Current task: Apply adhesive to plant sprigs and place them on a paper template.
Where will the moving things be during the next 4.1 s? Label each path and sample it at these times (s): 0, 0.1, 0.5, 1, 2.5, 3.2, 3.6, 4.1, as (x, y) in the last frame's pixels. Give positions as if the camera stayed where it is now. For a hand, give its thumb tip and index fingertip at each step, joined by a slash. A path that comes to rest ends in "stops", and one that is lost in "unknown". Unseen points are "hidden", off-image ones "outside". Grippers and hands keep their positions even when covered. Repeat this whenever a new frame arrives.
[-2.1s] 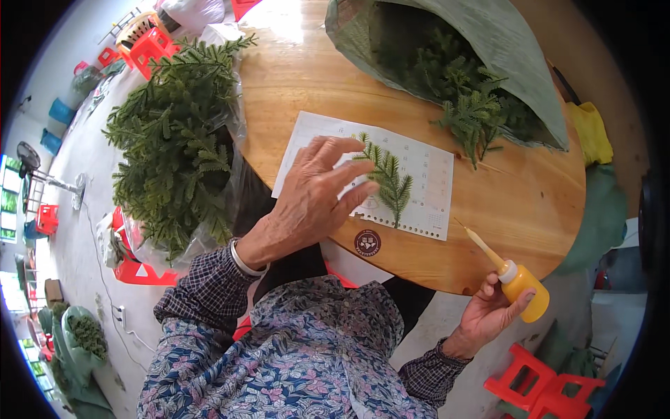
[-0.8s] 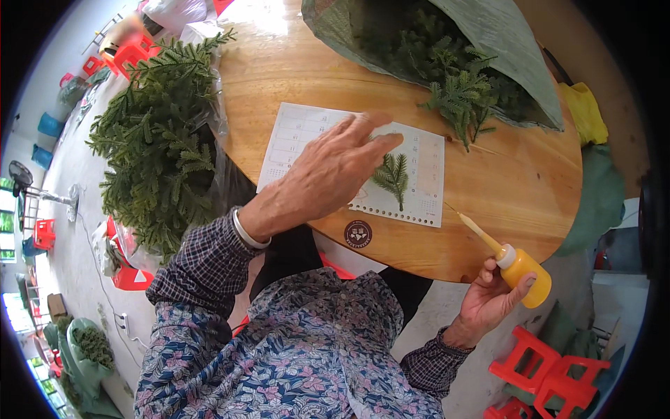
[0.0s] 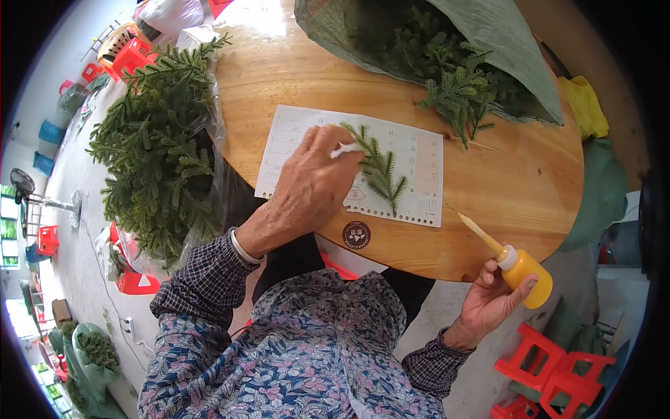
yellow glue squeeze bottle: (523, 275) (524, 274) (523, 275) (524, 275) (534, 273) (552, 308) (546, 304) (546, 307)
green fir sprig: (377, 168) (372, 162) (381, 179) (366, 164) (475, 243) (514, 285) (507, 277) (508, 276)
left hand: (349, 169)/(358, 162) (353, 163)/(362, 154) (367, 172)/(386, 159) (344, 193)/(352, 175) (464, 257)/(469, 239) (506, 293)/(510, 281) (499, 287)/(505, 274) (500, 287)/(505, 274)
right hand: (535, 281)/(520, 254) (535, 280)/(520, 254) (535, 282)/(518, 254) (536, 279)/(519, 252) (527, 264)/(531, 251) (546, 302)/(549, 293) (541, 299)/(543, 290) (541, 303)/(545, 293)

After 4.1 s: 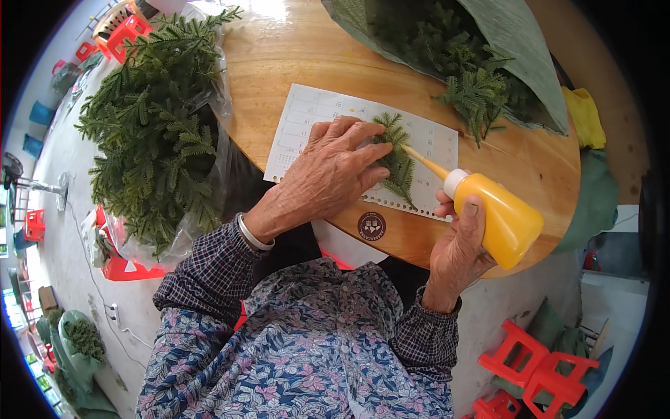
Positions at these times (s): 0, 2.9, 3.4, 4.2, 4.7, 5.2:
yellow glue squeeze bottle: (495, 216) (490, 261) (490, 269) (487, 281) (487, 285) (490, 286)
right hand: (475, 199)/(489, 185) (456, 236)/(498, 223) (459, 249)/(504, 234) (461, 264)/(501, 246) (464, 271)/(499, 249) (469, 273)/(502, 255)

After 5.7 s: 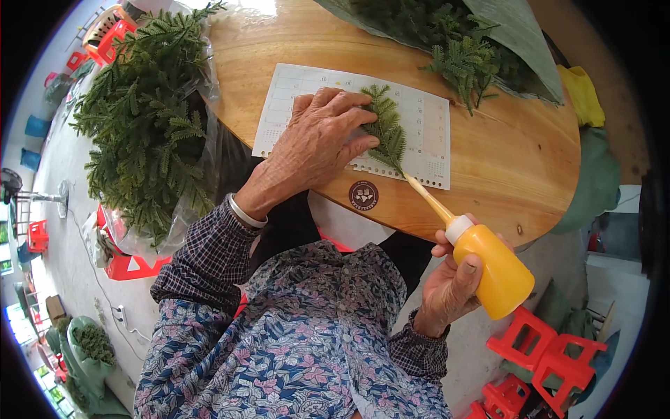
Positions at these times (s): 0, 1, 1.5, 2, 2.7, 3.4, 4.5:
yellow glue squeeze bottle: (490, 266) (492, 269) (497, 255) (499, 258) (340, 27) outside (224, 2)
green fir sprig: (386, 129) hidden hidden hidden (186, 13) hidden hidden
right hand: (472, 256)/(501, 235) (483, 263)/(499, 239) (493, 250)/(500, 225) (495, 253)/(502, 229) (326, 10)/(335, 26) outside outside

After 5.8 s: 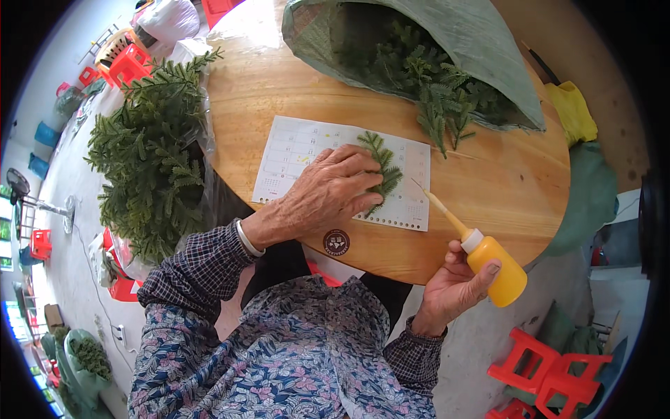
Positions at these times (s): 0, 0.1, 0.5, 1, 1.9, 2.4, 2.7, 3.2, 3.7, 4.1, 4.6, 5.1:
yellow glue squeeze bottle: (494, 268) (495, 267) (484, 215) (468, 204) (460, 218) (462, 226) (461, 233) (464, 245) (464, 251) (465, 246) (462, 253) (463, 261)
right hand: (498, 264)/(491, 245) (499, 261)/(492, 242) (470, 196)/(472, 187) (439, 188)/(457, 177) (414, 202)/(458, 190) (425, 209)/(464, 197) (434, 214)/(466, 204) (424, 226)/(466, 215) (428, 233)/(472, 224) (423, 227)/(468, 216) (421, 232)/(466, 224) (438, 241)/(472, 230)

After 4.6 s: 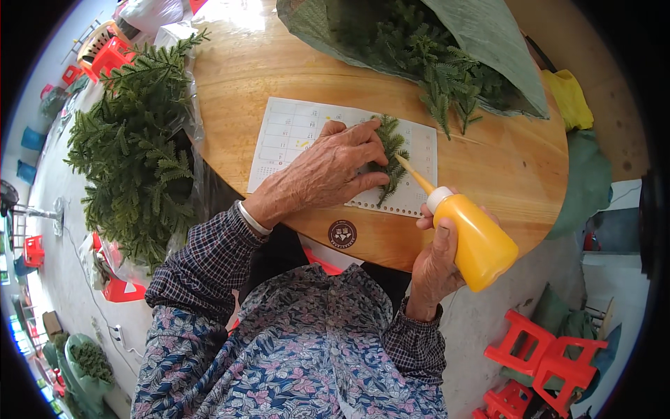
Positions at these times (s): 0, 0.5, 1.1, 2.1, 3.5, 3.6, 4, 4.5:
yellow glue squeeze bottle: (473, 238) (475, 246) (476, 256) (498, 275) (470, 260) (470, 262) (472, 268) (472, 271)
left hand: (381, 183)/(376, 167) (381, 182)/(373, 167) (378, 187)/(371, 171) (388, 192)/(368, 171) (388, 197)/(368, 168) (388, 197)/(369, 169) (386, 197)/(368, 169) (384, 186)/(368, 169)
right hand: (432, 216)/(475, 208) (450, 226)/(483, 215) (441, 237)/(483, 225) (489, 263)/(507, 244) (431, 237)/(482, 226) (430, 239)/(482, 228) (434, 245)/(484, 234) (438, 250)/(486, 240)

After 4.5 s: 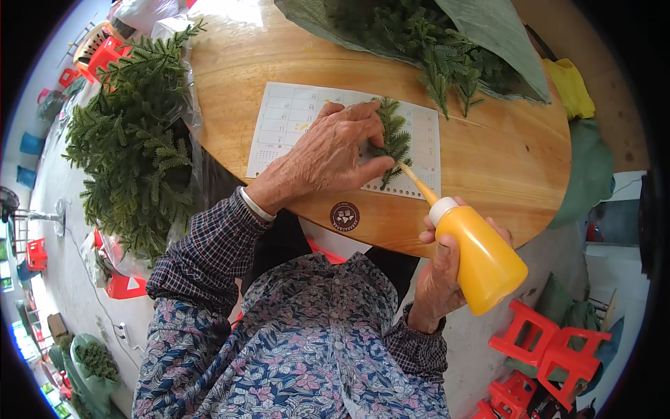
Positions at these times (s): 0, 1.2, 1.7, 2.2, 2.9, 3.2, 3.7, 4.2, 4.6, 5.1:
yellow glue squeeze bottle: (477, 255) (470, 274) (469, 283) (466, 293) (504, 274) (504, 228) (479, 195) (491, 208) (500, 216) (558, 179)
green fir sprig: (394, 140) (393, 139) (394, 140) (393, 140) (391, 123) (287, 56) (55, 169) hidden hidden hidden
left hand: (385, 170)/(369, 152) (380, 160)/(368, 150) (381, 160)/(368, 150) (380, 159)/(369, 149) (370, 146)/(373, 140) (268, 84)/(260, 79) (63, 177)/(59, 181) (89, 208)/(88, 200) (199, 122)/(198, 116) (389, 76)/(391, 62)
right hand: (442, 233)/(491, 222) (435, 257)/(482, 243) (429, 262)/(484, 253) (427, 271)/(482, 260) (498, 266)/(493, 242) (502, 218)/(488, 203) (491, 214)/(478, 199) (503, 215)/(488, 196) (490, 209)/(496, 201) (546, 167)/(547, 160)

